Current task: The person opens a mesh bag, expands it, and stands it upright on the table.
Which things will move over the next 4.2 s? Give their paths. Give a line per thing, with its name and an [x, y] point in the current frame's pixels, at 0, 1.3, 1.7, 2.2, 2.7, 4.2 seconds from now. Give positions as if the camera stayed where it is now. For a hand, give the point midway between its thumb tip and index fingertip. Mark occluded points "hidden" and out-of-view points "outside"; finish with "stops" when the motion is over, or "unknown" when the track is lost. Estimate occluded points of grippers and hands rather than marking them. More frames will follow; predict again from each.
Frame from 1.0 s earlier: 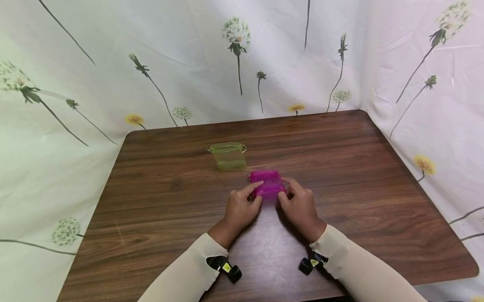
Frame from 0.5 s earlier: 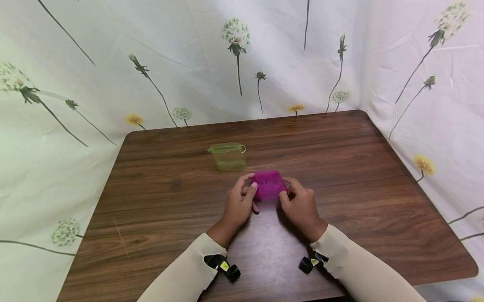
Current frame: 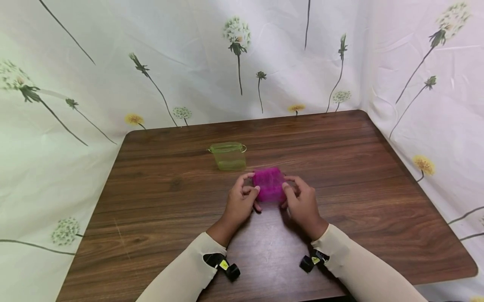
magenta mesh drawstring bag: [268, 184] [269, 175] [265, 175] [267, 168] [268, 163] [268, 157]
left hand: [248, 181] [248, 179] [247, 184] [248, 173] [250, 166] [250, 162]
right hand: [272, 182] [271, 180] [269, 176] [270, 171] [270, 165] [269, 160]

